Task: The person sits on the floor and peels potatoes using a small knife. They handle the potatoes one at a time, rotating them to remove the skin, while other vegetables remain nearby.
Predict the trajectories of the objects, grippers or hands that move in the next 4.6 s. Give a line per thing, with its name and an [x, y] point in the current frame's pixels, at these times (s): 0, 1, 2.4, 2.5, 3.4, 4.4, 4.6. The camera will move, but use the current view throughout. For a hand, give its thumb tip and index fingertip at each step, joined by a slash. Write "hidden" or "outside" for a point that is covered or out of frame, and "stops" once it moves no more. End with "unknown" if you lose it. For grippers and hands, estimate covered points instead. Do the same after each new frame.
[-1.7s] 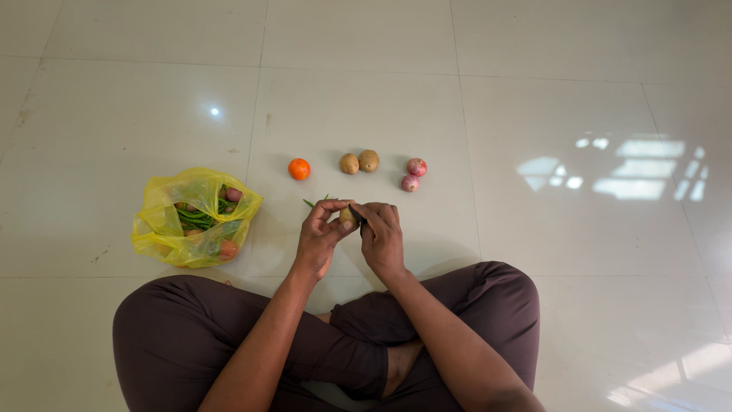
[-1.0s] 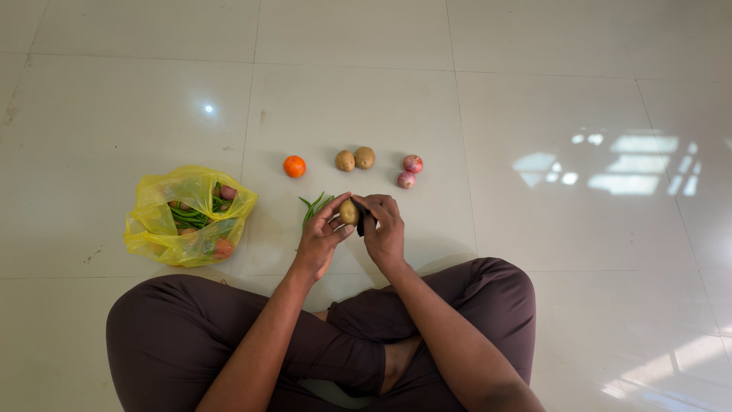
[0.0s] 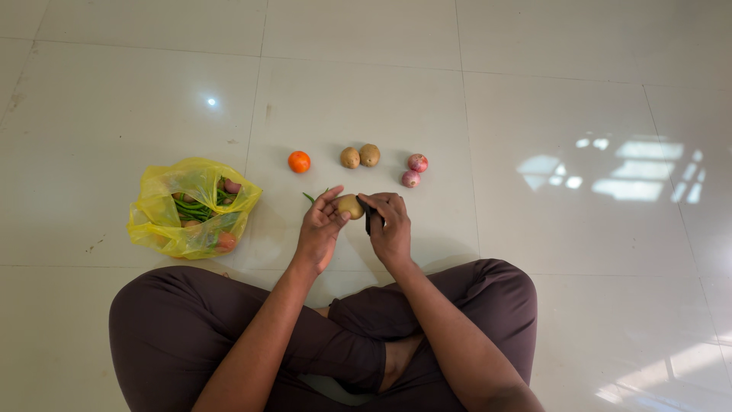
left hand: [347, 213]/[341, 189] [358, 225]/[355, 197] [351, 229]/[352, 198] [355, 230]/[353, 197] [356, 224]/[350, 198] [357, 226]/[345, 199] [353, 220]/[338, 198]

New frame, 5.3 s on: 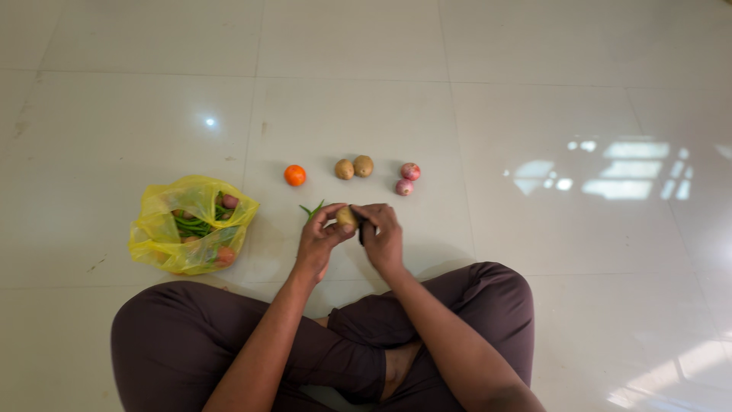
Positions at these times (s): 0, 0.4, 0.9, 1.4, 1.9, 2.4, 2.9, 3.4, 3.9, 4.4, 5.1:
brown potato: [347, 219] [325, 212] [350, 225] [350, 225] [345, 219] [345, 221] [335, 213] [350, 222] [339, 213] [345, 216] [350, 222]
small black cloth: [363, 227] [384, 210] [361, 224] [361, 222] [358, 224] [353, 221] [353, 228] [361, 219] [347, 223] [358, 227] [360, 225]
left hand: [350, 228]/[345, 206] [325, 207]/[326, 203] [355, 231]/[351, 212] [353, 235]/[349, 213] [349, 230]/[344, 205] [347, 228]/[343, 208] [327, 213]/[328, 201] [343, 221]/[351, 204] [336, 217]/[337, 205] [344, 222]/[341, 204] [349, 225]/[346, 207]
right hand: [369, 221]/[355, 205] [385, 202]/[390, 195] [365, 220]/[351, 209] [368, 223]/[351, 209] [366, 219]/[351, 204] [364, 223]/[349, 209] [358, 227]/[346, 209] [368, 223]/[353, 208] [357, 230]/[341, 213] [365, 222]/[351, 205] [366, 222]/[351, 205]

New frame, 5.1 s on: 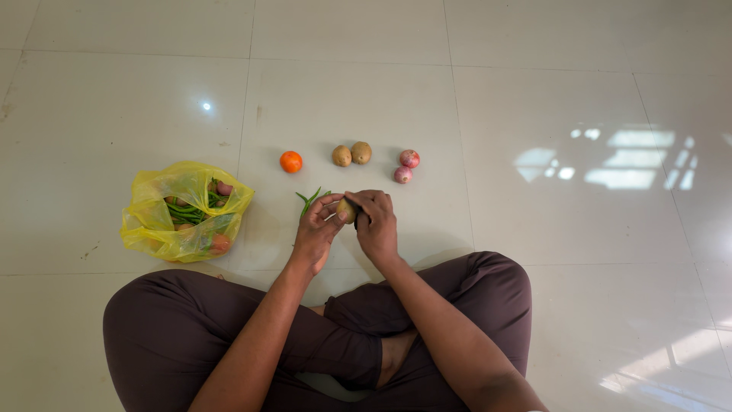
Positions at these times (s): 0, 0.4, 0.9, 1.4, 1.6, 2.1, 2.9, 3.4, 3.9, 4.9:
brown potato: [347, 211] [343, 212] [342, 206] [337, 206] [342, 212] [343, 213] [339, 212] [332, 201] [339, 209] [340, 208]
small black cloth: [357, 214] [352, 214] [352, 214] hidden hidden hidden [353, 215] [343, 220] [356, 215] [354, 212]
right hand: [363, 211]/[347, 194] [363, 213]/[345, 199] [361, 213]/[349, 192] [355, 219]/[340, 204] [358, 216]/[341, 199] [359, 214]/[342, 199] [361, 216]/[342, 200] [352, 219]/[336, 204] [360, 212]/[348, 195] [361, 209]/[348, 192]

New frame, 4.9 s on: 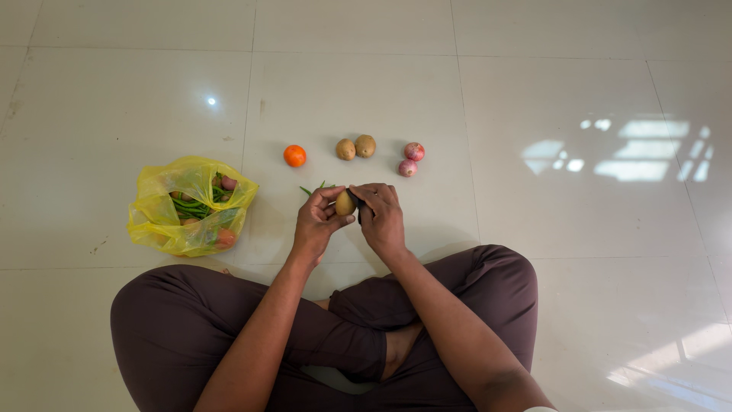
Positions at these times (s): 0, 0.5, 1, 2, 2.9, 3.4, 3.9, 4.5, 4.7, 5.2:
brown potato: [344, 203] [347, 200] [348, 204] [329, 199] [345, 203] [326, 193] [335, 192] [345, 201] [348, 189] [368, 164]
small black cloth: [358, 207] [359, 209] [361, 208] [338, 208] [346, 213] [351, 215] [343, 207] [358, 193] [415, 180] [418, 178]
left hand: [351, 219]/[344, 190] [345, 210]/[339, 190] [345, 211]/[340, 192] [317, 193]/[318, 200] [344, 209]/[341, 190] [318, 196]/[318, 182] [331, 201]/[332, 178] [342, 211]/[341, 185] [352, 199]/[340, 175] [374, 171]/[375, 140]
right hand: [366, 203]/[352, 187] [368, 204]/[354, 185] [366, 204]/[350, 187] [348, 214]/[334, 196] [361, 204]/[345, 188] [357, 207]/[347, 196] [356, 213]/[341, 195] [368, 197]/[355, 186] [423, 175]/[415, 162] [423, 174]/[416, 160]

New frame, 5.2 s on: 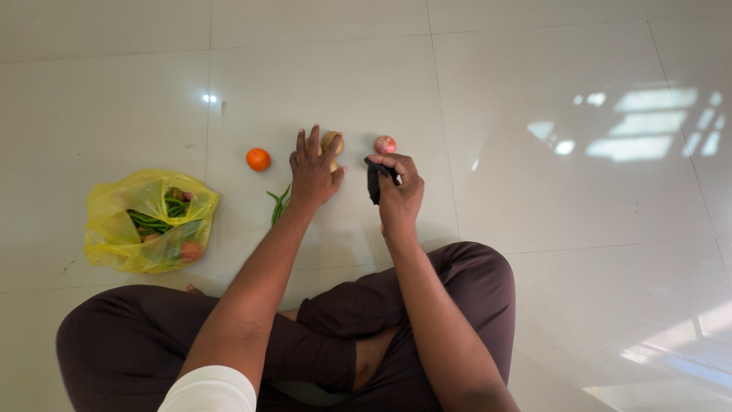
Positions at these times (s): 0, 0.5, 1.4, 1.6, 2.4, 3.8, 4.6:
brown potato: [329, 166] [327, 159] [321, 146] stops
small black cloth: [376, 180] [375, 179] [328, 215] [328, 216] [318, 221] [327, 204] [330, 210]
brown potato: [332, 142] [329, 121] stops
yellow plastic bag of vegetables: [151, 222] [151, 222] [165, 213] [165, 217] [174, 210] [145, 225] [145, 225]
left hand: [342, 171]/[337, 138] [342, 140]/[338, 117] [170, 192]/[183, 163] [152, 194]/[165, 184] [170, 192]/[154, 180] [311, 220]/[311, 191] [319, 233]/[318, 196]
right hand: [383, 175]/[372, 161] [380, 174]/[369, 160] [329, 215]/[315, 211] [330, 217]/[315, 211] [318, 219]/[306, 218] [329, 198]/[321, 188] [339, 206]/[318, 191]

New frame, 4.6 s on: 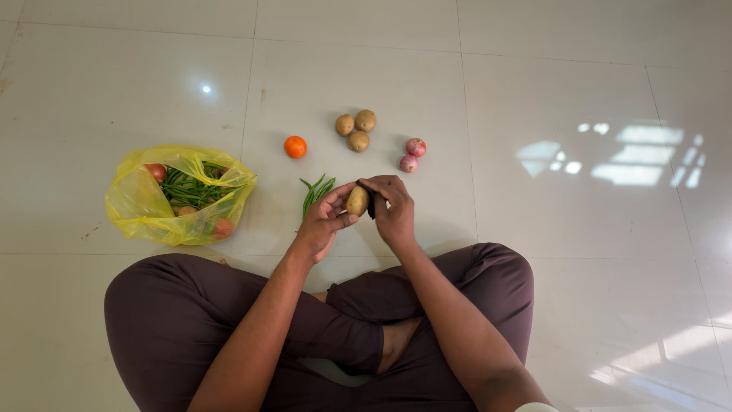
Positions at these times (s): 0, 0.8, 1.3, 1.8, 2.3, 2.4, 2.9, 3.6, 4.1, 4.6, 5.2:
small black cloth: [371, 199] [368, 202] [367, 199] [363, 201] [358, 203] [348, 191] [366, 196] [368, 196] [357, 197] [345, 198] [369, 197]
pale oval potato: [357, 201] [354, 199] [353, 200] [332, 201] [344, 192] [343, 187] [351, 192] [355, 196] [353, 197] [345, 188] [355, 198]
left hand: [358, 220]/[356, 187] [355, 213]/[354, 181] [354, 212]/[351, 182] [323, 196]/[331, 189] [339, 193]/[343, 182] [336, 190]/[340, 181] [347, 199]/[349, 179] [352, 208]/[353, 182] [351, 208]/[352, 181] [339, 195]/[341, 181] [352, 209]/[352, 182]
right hand: [379, 197]/[363, 180] [374, 199]/[359, 182] [371, 198]/[354, 182] [349, 216]/[334, 201] [365, 200]/[354, 183] [357, 206]/[344, 191] [372, 192]/[356, 174] [375, 193]/[357, 178] [370, 201]/[352, 184] [355, 207]/[340, 192] [375, 195]/[360, 180]

